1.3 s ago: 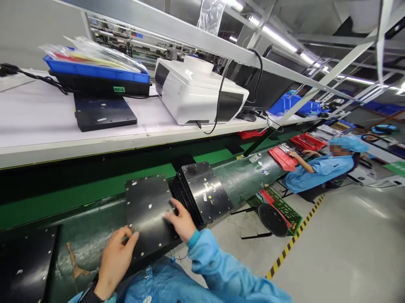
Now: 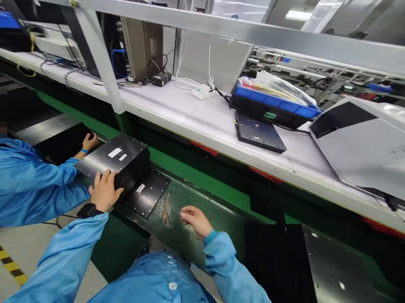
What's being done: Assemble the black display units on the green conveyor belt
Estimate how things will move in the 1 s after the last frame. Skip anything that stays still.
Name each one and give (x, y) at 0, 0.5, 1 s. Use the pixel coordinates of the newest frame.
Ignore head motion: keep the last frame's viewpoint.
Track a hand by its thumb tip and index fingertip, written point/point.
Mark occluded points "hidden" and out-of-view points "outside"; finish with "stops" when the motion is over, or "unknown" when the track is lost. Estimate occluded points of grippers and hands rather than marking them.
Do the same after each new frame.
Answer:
black display unit with two white labels: (113, 159) (122, 173) (200, 215)
left hand: (121, 185)/(116, 174) (115, 205)/(115, 204) (186, 213)/(184, 213)
right hand: (179, 214)/(181, 213) (139, 183)/(142, 182) (200, 226)/(204, 224)

